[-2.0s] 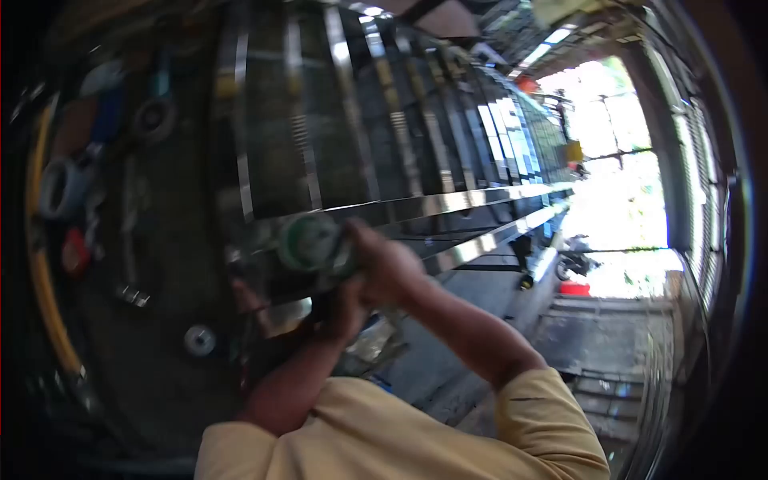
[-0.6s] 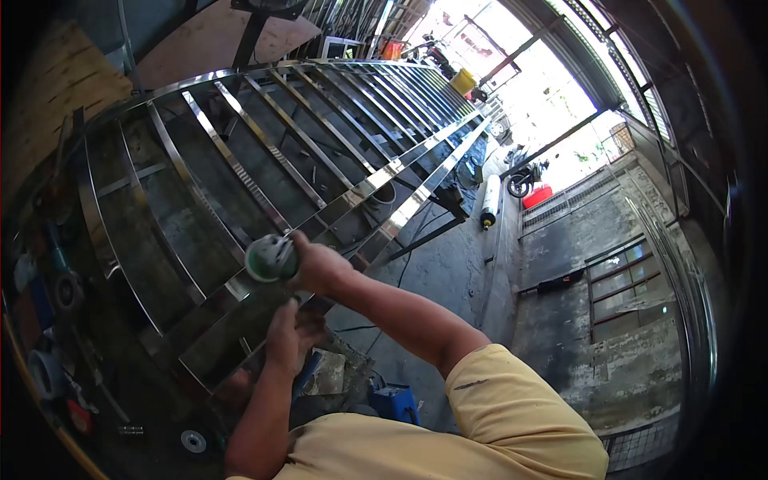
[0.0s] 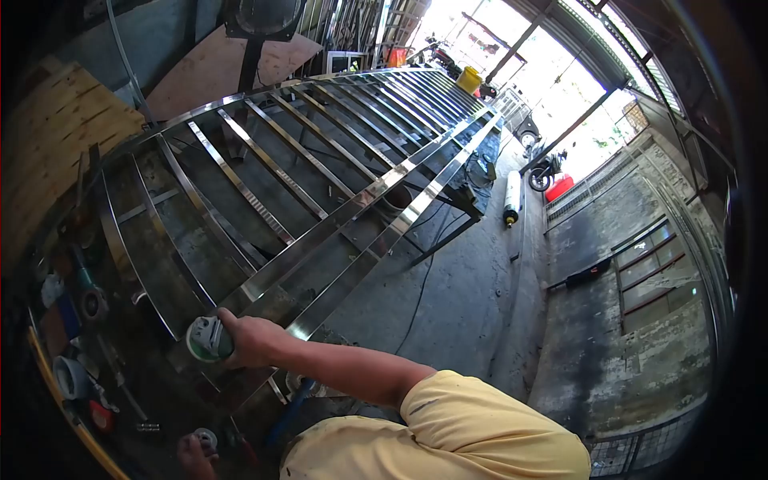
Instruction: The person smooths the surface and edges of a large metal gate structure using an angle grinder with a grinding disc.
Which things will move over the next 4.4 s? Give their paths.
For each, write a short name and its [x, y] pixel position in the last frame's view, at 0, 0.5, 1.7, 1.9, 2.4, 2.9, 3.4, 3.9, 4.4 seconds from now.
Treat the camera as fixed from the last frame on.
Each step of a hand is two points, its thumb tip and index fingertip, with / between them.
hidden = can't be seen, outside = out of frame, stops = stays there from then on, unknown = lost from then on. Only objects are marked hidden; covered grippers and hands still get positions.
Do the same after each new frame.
green angle grinder with polishing disc: [211, 338] [324, 238] [251, 306] [243, 316] [364, 341] [360, 412] [304, 437] [304, 433] [313, 431]
small green polishing compound block: [231, 435] [231, 435] [231, 435] [231, 435] [231, 435] [229, 433] [251, 446] [255, 439] [261, 437]
left hand: [196, 435]/[198, 434] [217, 435]/[193, 430] [222, 438]/[196, 430] [225, 444]/[200, 437] [219, 465]/[210, 462] [229, 434]/[224, 433] [242, 452]/[241, 442] [264, 445]/[251, 433] [270, 443]/[259, 429]
right hand: [230, 364]/[224, 309] [319, 257]/[346, 226] [257, 333]/[270, 287] [252, 344]/[264, 289] [361, 338]/[359, 318] [359, 435]/[358, 386] [316, 464]/[316, 412] [314, 461]/[319, 411] [321, 461]/[329, 407]

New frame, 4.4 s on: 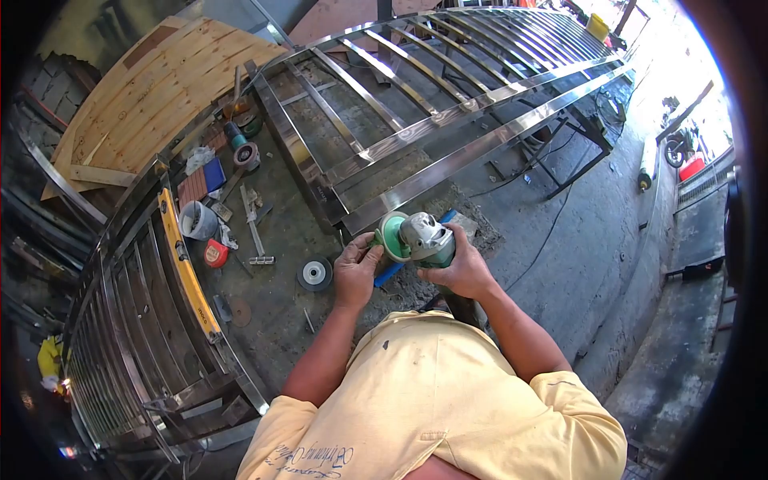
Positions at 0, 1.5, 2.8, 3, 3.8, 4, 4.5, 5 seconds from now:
green angle grinder with polishing disc: [426, 241] [632, 196] [597, 97] [582, 100] [574, 95] [584, 88] [586, 85] [564, 102]
left hand: [381, 247]/[375, 233] [465, 196]/[454, 188] [544, 99]/[534, 101] [542, 94]/[536, 99] [530, 103]/[526, 111] [531, 102]/[526, 110] [532, 101]/[528, 106] [488, 145]/[480, 146]
right hand: [423, 275]/[447, 225] [634, 195]/[634, 188] [602, 103]/[599, 97] [592, 107]/[580, 98] [584, 104]/[573, 93] [591, 95]/[587, 88] [589, 92]/[587, 82] [572, 113]/[567, 94]

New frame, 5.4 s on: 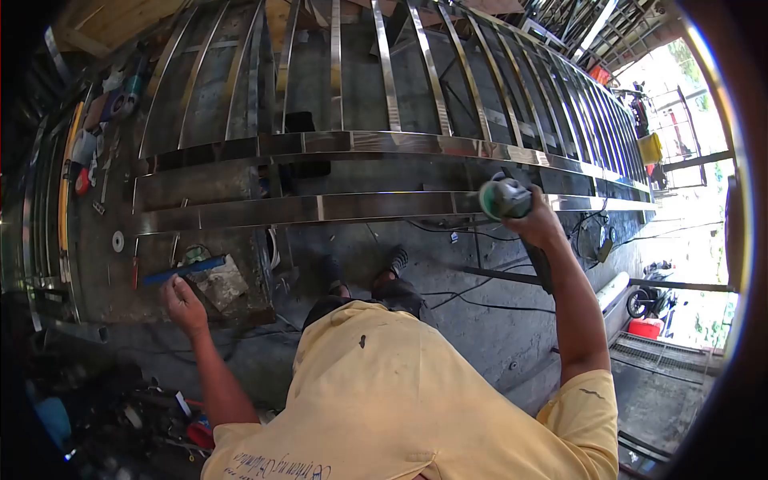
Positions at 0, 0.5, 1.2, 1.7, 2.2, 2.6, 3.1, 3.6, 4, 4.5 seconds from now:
green angle grinder with polishing disc: [510, 200] [439, 193] [314, 221] [535, 214] [416, 218] [549, 216] [427, 214] [473, 206] [434, 212] [346, 216]
left hand: [177, 279]/[175, 275] [171, 313]/[165, 315] [184, 306]/[173, 313] [189, 301]/[173, 309] [185, 300]/[179, 310] [189, 301]/[182, 313] [198, 311]/[184, 319] [199, 313]/[181, 316] [201, 312]/[187, 314] [198, 319]/[169, 314]
right hand: [505, 224]/[529, 185] [441, 221]/[461, 171] [328, 259]/[336, 195] [524, 226]/[553, 213] [423, 250]/[442, 205] [540, 220]/[563, 215] [414, 236]/[458, 207] [455, 222]/[495, 208] [420, 235]/[463, 210] [323, 235]/[376, 206]

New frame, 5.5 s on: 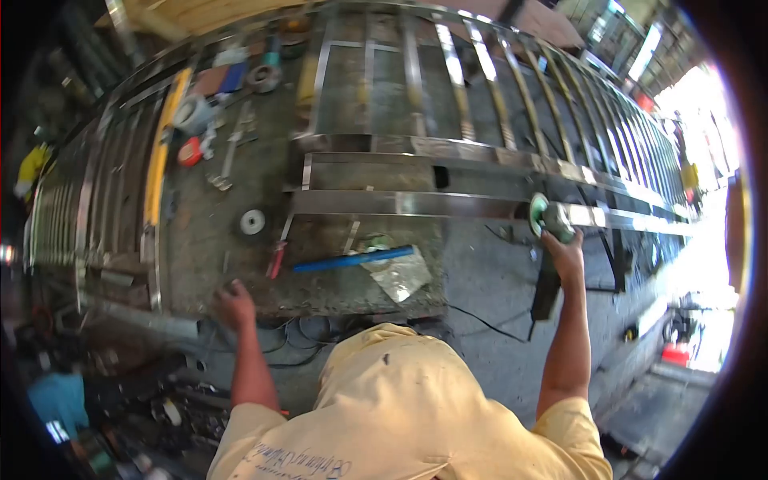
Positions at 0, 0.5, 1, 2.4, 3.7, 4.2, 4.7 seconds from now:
green angle grinder with polishing disc: [554, 227] [375, 196] [332, 189] [365, 181] [365, 185] [365, 186] [360, 190]
right hand: [546, 236]/[572, 226] [388, 222]/[388, 169] [350, 208]/[335, 159] [374, 207]/[361, 169] [358, 213]/[347, 175] [354, 215]/[344, 174] [352, 216]/[342, 173]

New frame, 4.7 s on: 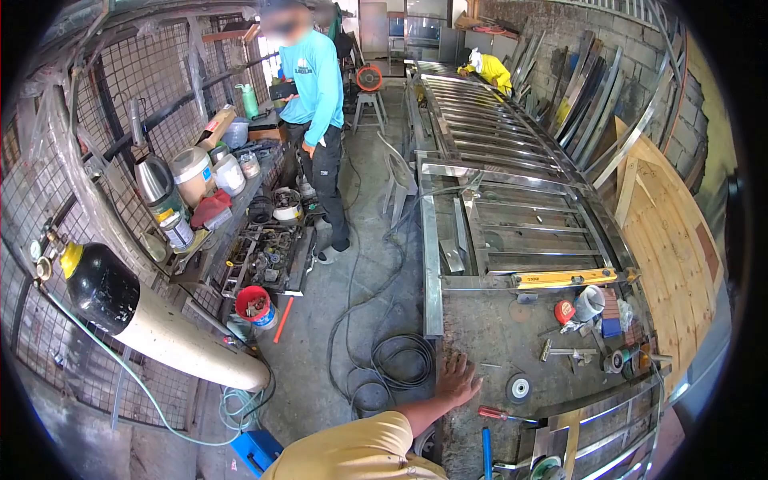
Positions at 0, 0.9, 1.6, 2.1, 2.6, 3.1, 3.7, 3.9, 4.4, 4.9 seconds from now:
green angle grinder with polishing disc: [546, 469] [547, 470] [546, 479] outside outside outside outside outside outside outside
small green polishing compound block: hidden hidden hidden outside [513, 469] outside outside outside outside outside
left hand: [480, 379]/[471, 362] [480, 380]/[471, 363] [479, 379]/[472, 361] [481, 378]/[473, 363] outside outside outside outside outside outside
right hand: [529, 469]/[556, 454] [527, 473]/[557, 458] outside outside outside outside outside outside outside outside

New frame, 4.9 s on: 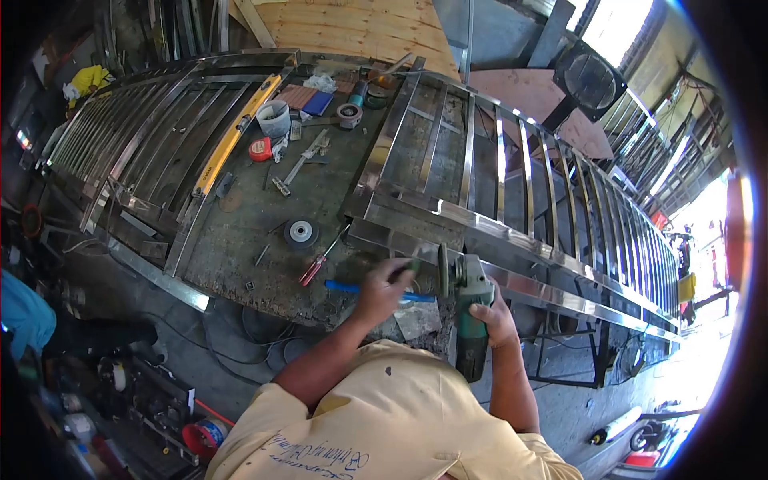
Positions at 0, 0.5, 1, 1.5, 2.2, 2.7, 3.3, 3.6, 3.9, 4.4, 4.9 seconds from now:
green angle grinder with polishing disc: [472, 295] [462, 323] [503, 315] [470, 350] [478, 379] [474, 388] [463, 385] [464, 388] [471, 388] [499, 397] [524, 378]
small green polishing compound block: [412, 264] [265, 272] [332, 301] [398, 364] [432, 384] [423, 386] [415, 401] [420, 410] [429, 408] [426, 405] [414, 367]
left hand: [409, 272]/[408, 261] [268, 272]/[268, 270] [334, 297]/[340, 297] [391, 356]/[395, 352] [421, 382]/[420, 369] [426, 384]/[425, 369] [423, 395]/[419, 378] [428, 403]/[422, 387] [437, 403]/[432, 387] [422, 403]/[417, 390] [408, 363]/[408, 354]
right hand: [474, 308]/[475, 277] [477, 337]/[455, 322] [504, 335]/[502, 310] [468, 369]/[482, 332] [475, 406]/[490, 360] [469, 416]/[485, 368] [463, 411]/[474, 365] [462, 414]/[477, 368] [467, 414]/[483, 369] [510, 413]/[491, 381] [531, 391]/[526, 356]

